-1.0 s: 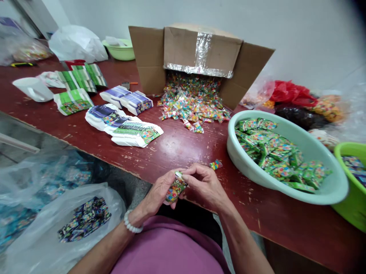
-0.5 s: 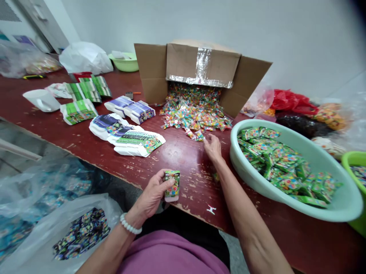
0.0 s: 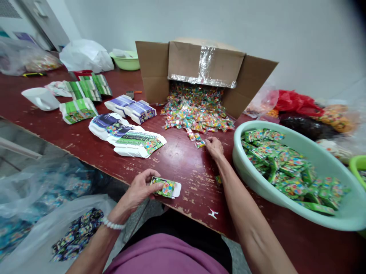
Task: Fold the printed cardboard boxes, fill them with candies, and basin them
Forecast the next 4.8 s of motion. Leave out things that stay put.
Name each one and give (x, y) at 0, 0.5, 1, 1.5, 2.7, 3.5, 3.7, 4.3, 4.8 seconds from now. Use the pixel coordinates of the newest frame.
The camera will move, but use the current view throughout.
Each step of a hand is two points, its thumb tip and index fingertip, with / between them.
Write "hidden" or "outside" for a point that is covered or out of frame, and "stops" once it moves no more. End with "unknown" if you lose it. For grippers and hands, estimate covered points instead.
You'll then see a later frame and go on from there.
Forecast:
small green printed candy box: (165, 188) (165, 187) (175, 191) (173, 204) (170, 202) hidden hidden hidden hidden
small green printed candy box: hidden hidden hidden hidden hidden hidden hidden (172, 163) (178, 174)
small colorful candy packet: (201, 144) (193, 158) hidden hidden hidden hidden hidden hidden hidden
left hand: (165, 184)/(160, 178) (170, 192)/(169, 191) (179, 203)/(182, 195) (179, 185)/(184, 190) (172, 181)/(180, 178) (154, 151)/(147, 144) (153, 151)/(146, 144) (168, 172)/(166, 157) (179, 179)/(178, 174)
right hand: (205, 141)/(205, 141) (195, 154)/(196, 158) (182, 189)/(181, 192) (178, 192)/(178, 187) (164, 221)/(170, 184) (238, 172)/(260, 155) (214, 178)/(220, 162) (185, 171)/(189, 159) (181, 175)/(184, 167)

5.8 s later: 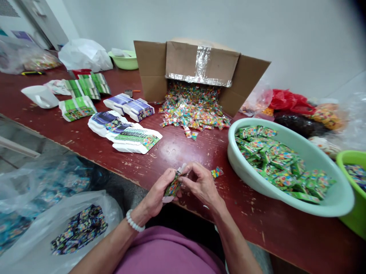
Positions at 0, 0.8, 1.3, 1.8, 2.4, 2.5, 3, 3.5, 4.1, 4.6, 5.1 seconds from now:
small green printed candy box: (174, 185) (174, 188) (176, 186) (177, 188) (180, 190) (176, 185) (181, 184) (179, 194) (175, 195) (176, 193) (169, 186)
small green printed candy box: hidden (176, 173) (164, 164) stops
left hand: (176, 174)/(179, 178) (179, 172)/(183, 173) (183, 193)/(186, 192) (187, 208)/(191, 197) (187, 208)/(188, 198) (188, 201)/(188, 194) (184, 186)/(181, 173) (180, 185)/(181, 179) (176, 175)/(187, 185) (177, 175)/(187, 183) (175, 181)/(176, 176)
right hand: (181, 177)/(183, 176) (183, 179)/(190, 172) (181, 180)/(186, 175) (183, 191)/(186, 168) (183, 203)/(181, 167) (183, 195)/(188, 162) (187, 179)/(188, 176) (186, 178)/(186, 180) (185, 181)/(182, 182) (182, 176)/(183, 180) (190, 145)/(189, 140)

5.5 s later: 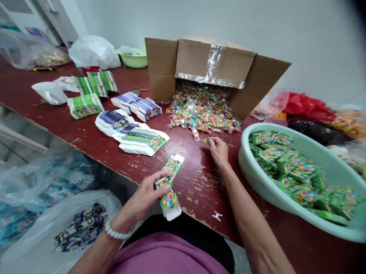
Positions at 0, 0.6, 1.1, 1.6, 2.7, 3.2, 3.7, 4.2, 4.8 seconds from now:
small green printed candy box: (168, 196) (187, 194) (180, 199) (179, 201) (179, 199) (184, 194) hidden hidden hidden
small green printed candy box: (172, 167) (172, 167) (172, 167) (172, 167) (172, 167) (172, 167) (176, 164) (186, 193) (189, 190)
small colorful candy packet: (206, 141) (197, 182) hidden hidden hidden hidden hidden hidden hidden
left hand: (174, 186)/(171, 175) (187, 201)/(181, 186) (184, 180)/(191, 184) (182, 174)/(190, 183) unknown
right hand: (208, 140)/(206, 141) (199, 179)/(198, 181) (193, 182)/(191, 180) (189, 186)/(185, 188) (186, 184)/(186, 189) (184, 201)/(185, 175) (253, 155)/(303, 134) (197, 175)/(192, 171) (193, 194)/(192, 187)

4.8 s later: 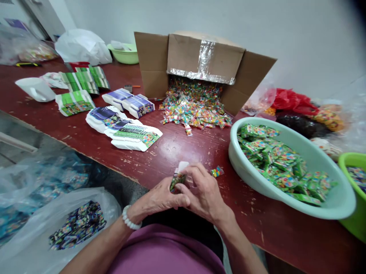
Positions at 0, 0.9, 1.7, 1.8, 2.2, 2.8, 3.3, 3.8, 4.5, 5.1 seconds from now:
small green printed candy box: (178, 180) (180, 194) (178, 181) (181, 181) (184, 175) (183, 187) (181, 194) (178, 194) (172, 190) (158, 178)
right hand: (182, 184)/(181, 177) (193, 206)/(176, 171) (182, 180)/(181, 181) (184, 177)/(183, 180) (189, 173)/(186, 175) (190, 172)/(188, 175) (191, 177)/(188, 177) (183, 179)/(185, 179) (180, 180)/(176, 181) (187, 134)/(190, 135)

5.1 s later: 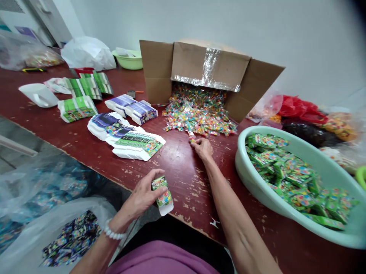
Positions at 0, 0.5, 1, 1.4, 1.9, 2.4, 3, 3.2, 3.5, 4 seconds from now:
small green printed candy box: (162, 193) (171, 192) (181, 200) (174, 202) (176, 207) (175, 208) (175, 210) (175, 208) (178, 206) hidden
small colorful candy packet: (192, 139) (185, 186) (188, 191) hidden hidden hidden hidden hidden hidden hidden
left hand: (169, 188)/(165, 176) (170, 190)/(161, 182) (187, 207)/(192, 191) (177, 183)/(186, 189) (180, 187)/(186, 190) (183, 186)/(190, 184) (180, 184)/(190, 186) (177, 185)/(186, 182) (181, 181)/(188, 180) (152, 153)/(142, 144)
right hand: (191, 143)/(194, 144) (190, 188)/(187, 184) (193, 187)/(189, 183) (190, 187)/(188, 176) (186, 191)/(183, 192) (186, 200)/(182, 199) (182, 199)/(176, 197) (174, 210)/(175, 191) (175, 217)/(176, 184) (286, 170)/(338, 148)

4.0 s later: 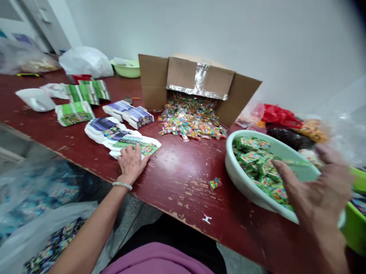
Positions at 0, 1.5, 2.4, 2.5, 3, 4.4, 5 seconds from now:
small green printed candy box: hidden (148, 160) (165, 198) (166, 198) (169, 200) (170, 202) (173, 198)
left hand: (147, 154)/(138, 147) (152, 165)/(147, 156) (177, 209)/(180, 204) (177, 213)/(179, 209) (178, 219)/(178, 211) (175, 186)/(165, 179) (173, 178)/(183, 183)
right hand: (260, 163)/(293, 144) (171, 178)/(171, 170) (175, 189)/(173, 190) (176, 195)/(174, 194) (172, 216)/(167, 177) (176, 183)/(175, 183) (177, 185)/(176, 185)

